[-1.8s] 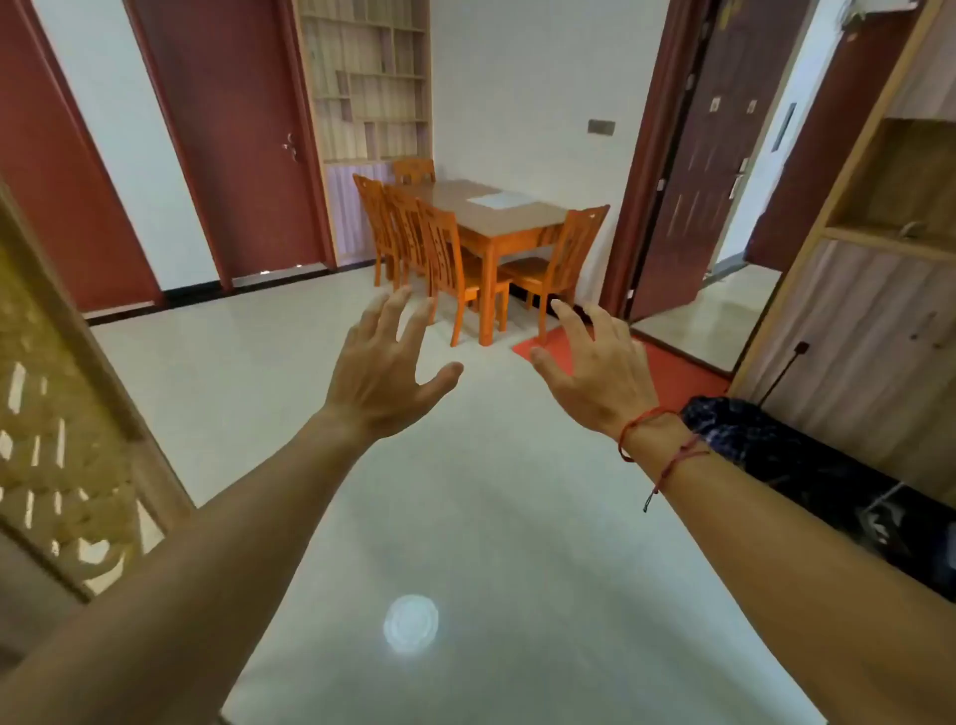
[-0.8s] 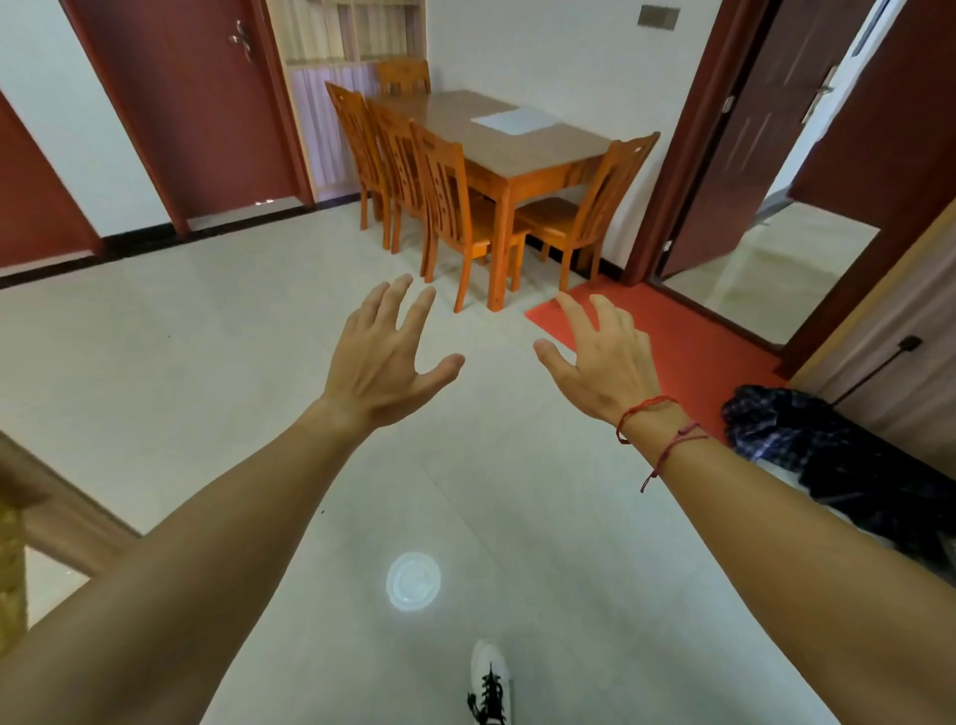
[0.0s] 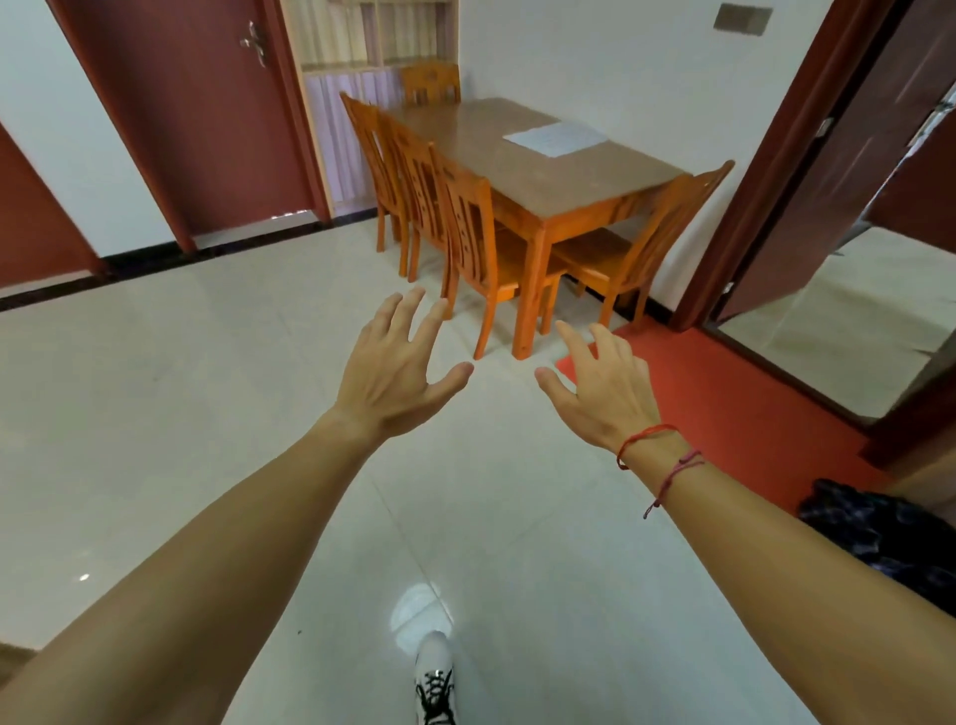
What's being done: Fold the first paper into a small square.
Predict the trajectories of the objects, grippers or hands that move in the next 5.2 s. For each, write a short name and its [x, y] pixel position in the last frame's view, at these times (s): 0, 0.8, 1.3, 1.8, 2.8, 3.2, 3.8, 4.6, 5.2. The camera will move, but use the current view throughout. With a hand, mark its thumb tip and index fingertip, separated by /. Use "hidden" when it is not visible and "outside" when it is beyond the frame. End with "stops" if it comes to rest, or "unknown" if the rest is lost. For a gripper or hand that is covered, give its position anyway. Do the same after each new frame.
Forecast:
left hand: [468, 358]/[439, 302] [456, 202]/[442, 174] [492, 139]/[478, 124] [487, 121]/[476, 102] [507, 102]/[503, 93] [518, 105]/[513, 97] [526, 119]/[525, 112] [539, 148]/[537, 140] [536, 154]/[535, 153]
right hand: [544, 366]/[560, 330] [496, 218]/[521, 190] [521, 164]/[538, 148] [515, 144]/[527, 129] [531, 113]/[541, 103] [541, 114]/[550, 106] [542, 124]/[551, 117] [545, 150]/[553, 145] [545, 158]/[550, 156]

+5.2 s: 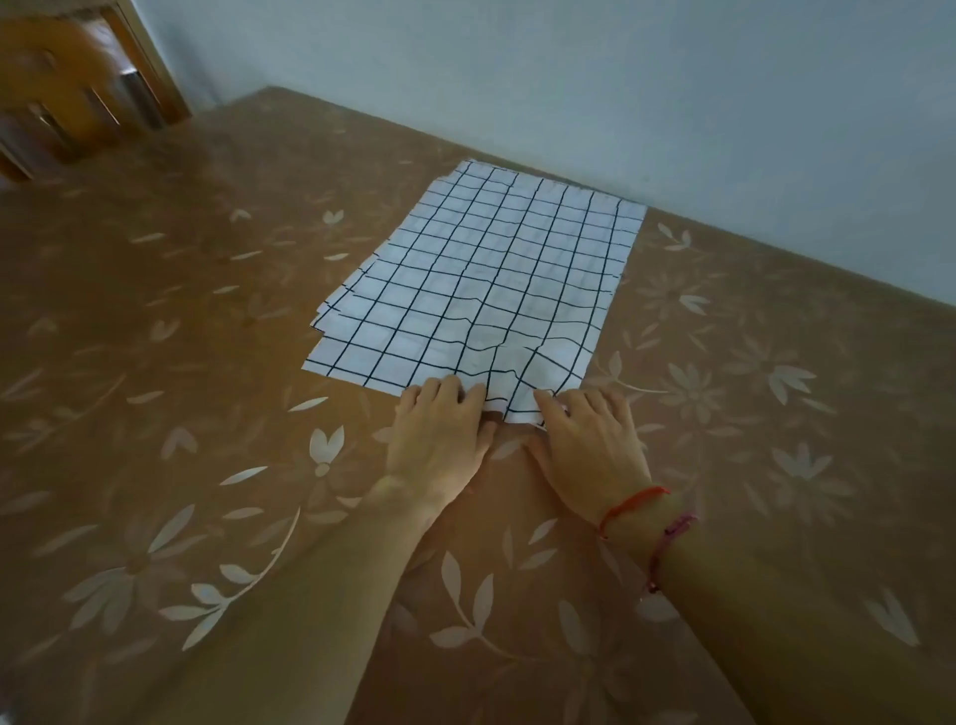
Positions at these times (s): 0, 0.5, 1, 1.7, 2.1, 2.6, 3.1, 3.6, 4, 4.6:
white grid-patterned paper sheet: [487, 292] [484, 323] [534, 409] outside outside [561, 671] [544, 608] [546, 607] [547, 626] [542, 612]
left hand: [489, 418]/[476, 396] [488, 452]/[477, 450] [361, 593]/[365, 572] outside outside [327, 632]/[322, 635] [393, 506]/[391, 497] [421, 633]/[409, 572] outside outside
right hand: [535, 433]/[545, 402] [568, 482]/[565, 424] [714, 625]/[711, 619] outside outside [823, 694]/outside [720, 563]/[743, 582] [734, 577]/[754, 538] outside outside

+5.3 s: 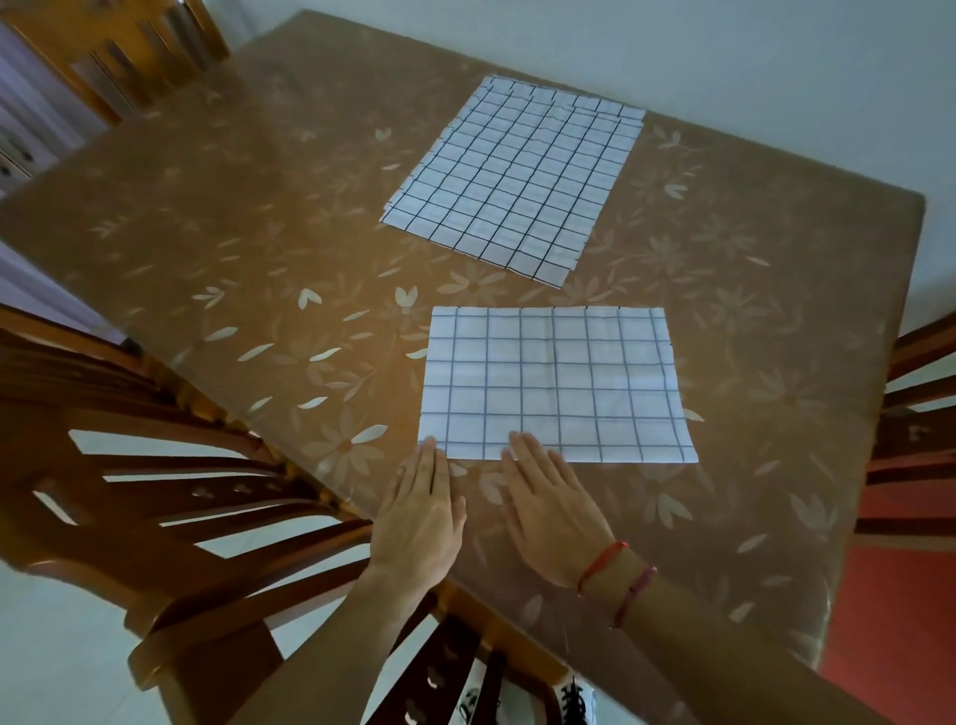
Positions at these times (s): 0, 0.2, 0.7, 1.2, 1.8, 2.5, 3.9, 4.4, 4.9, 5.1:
white grid-patterned paper sheet: [553, 384] [553, 384] [552, 385] [555, 385] [551, 383] [555, 383] [606, 445] [600, 438] [594, 431] [595, 421]
left hand: [458, 492]/[434, 458] [456, 498]/[434, 469] [454, 491]/[435, 442] [453, 493]/[436, 448] [543, 493]/[540, 448] [544, 486]/[542, 439] [533, 527]/[560, 481] unknown
right hand: [510, 496]/[510, 453] [475, 509]/[477, 469] [597, 510]/[617, 455] [646, 502]/[665, 458] [678, 385]/[682, 392] [646, 357]/[666, 381] [689, 570]/[694, 555] unknown

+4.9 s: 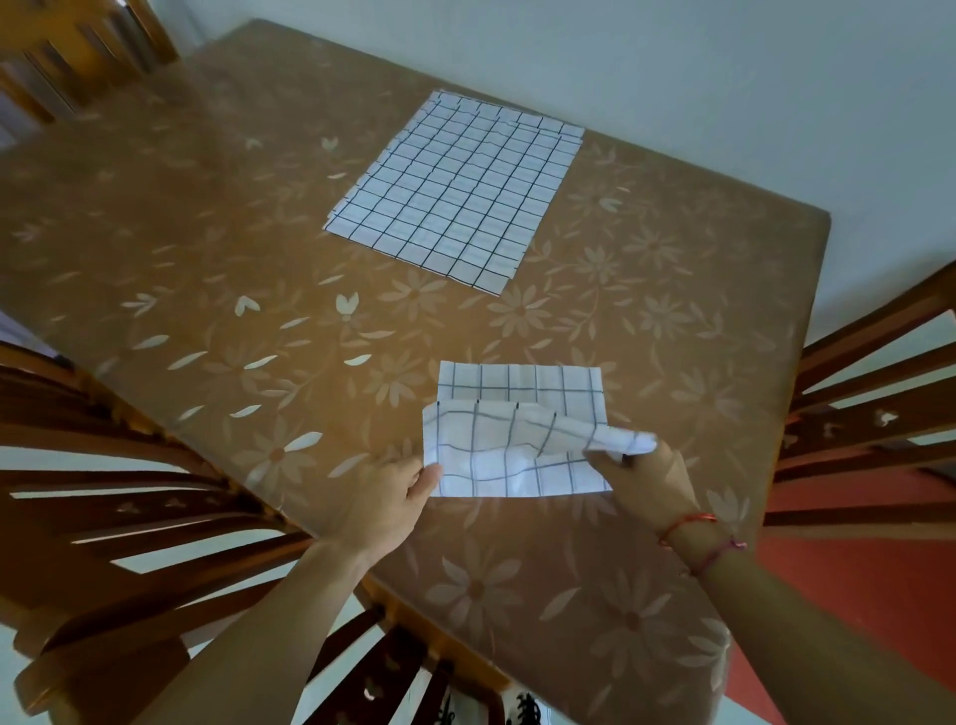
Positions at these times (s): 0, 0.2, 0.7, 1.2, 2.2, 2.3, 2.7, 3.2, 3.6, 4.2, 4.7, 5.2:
white grid-patterned paper sheet: [523, 433] [525, 424] [520, 425] [516, 423] [527, 426] [526, 426] [524, 426] [526, 426] [524, 425] [542, 423] [535, 433] [528, 459]
left hand: [435, 463]/[417, 489] [448, 456]/[441, 446] [450, 460]/[438, 414] [434, 455]/[433, 415] [442, 458]/[441, 415] [441, 457]/[442, 415] [443, 457]/[439, 415] [440, 458]/[439, 419] [440, 457]/[441, 418] [442, 449]/[436, 401] [517, 505]/[513, 449] [507, 521]/[492, 473]
right hand: [610, 474]/[626, 488] [585, 434]/[600, 423] [586, 430]/[602, 402] [573, 423]/[597, 392] [487, 510]/[523, 456] [533, 513]/[571, 461] [565, 509]/[598, 463] [623, 401]/[623, 403] [581, 386]/[588, 405] [609, 420]/[611, 426] [590, 473]/[600, 475] [575, 554]/[561, 517]

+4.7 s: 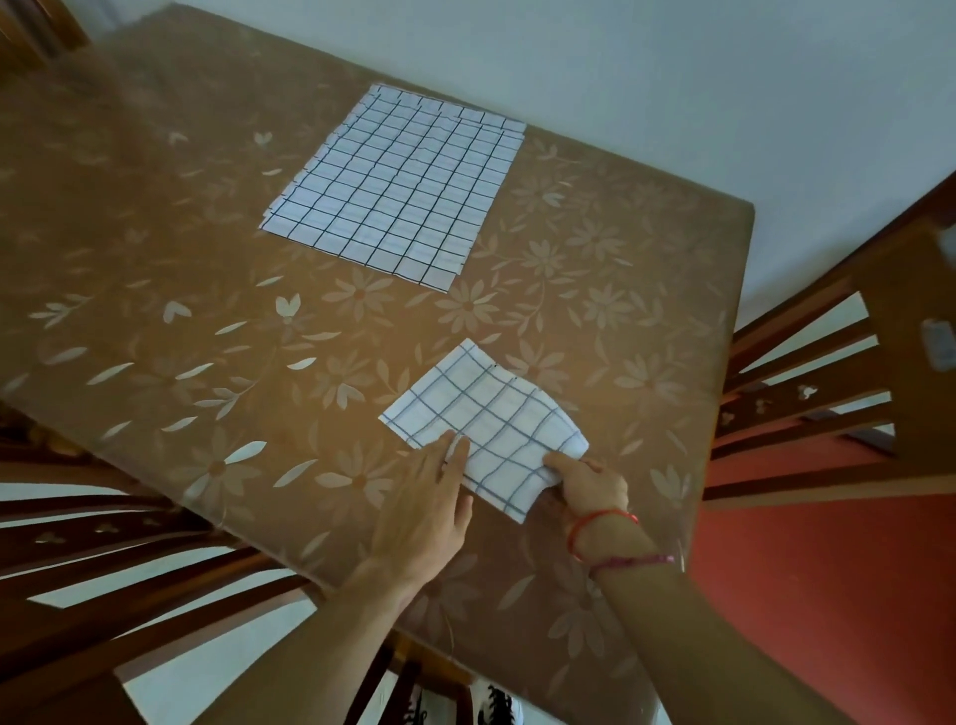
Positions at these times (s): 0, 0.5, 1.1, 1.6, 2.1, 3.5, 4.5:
white grid-patterned paper sheet: [485, 426] [479, 452] [474, 476] [469, 452] [464, 441] [479, 435] [473, 438]
left hand: [470, 499]/[464, 443] [461, 515]/[445, 469] [410, 543]/[416, 504] [407, 483]/[405, 477] [404, 484]/[396, 438] [415, 462]/[403, 419] [412, 462]/[405, 417]
right hand: [539, 461]/[550, 463] [527, 541]/[513, 507] [561, 593]/[562, 565] [522, 470]/[529, 473] [518, 443]/[525, 429] [420, 462]/[422, 414] [491, 434]/[487, 388]

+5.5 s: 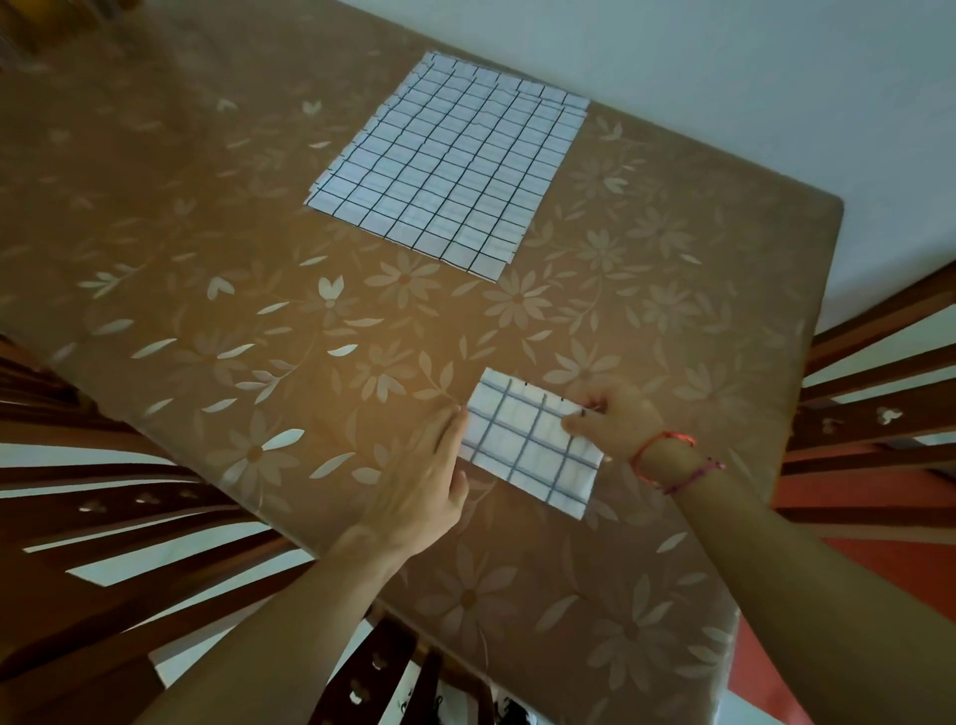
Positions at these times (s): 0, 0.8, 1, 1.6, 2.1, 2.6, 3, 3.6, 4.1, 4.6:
white grid-patterned paper sheet: [533, 441] [536, 487] [537, 490] [533, 479] [529, 458] [530, 455] [531, 455] [537, 444] [522, 457] [527, 456]
left hand: [463, 470]/[467, 406] [486, 530]/[495, 501] [485, 533]/[497, 507] [489, 520]/[496, 506] [483, 481]/[480, 456] [484, 472]/[484, 440] [484, 473]/[480, 434] [482, 478]/[479, 429] [483, 477]/[476, 433] [490, 473]/[503, 413]
right hand: [564, 422]/[572, 427] [562, 516]/[566, 510] [580, 508]/[586, 489] [585, 529]/[572, 508] [564, 469]/[578, 476] [562, 456]/[566, 434] [561, 450]/[573, 427] [494, 470]/[495, 423] [549, 469]/[560, 420] [546, 468]/[557, 413]

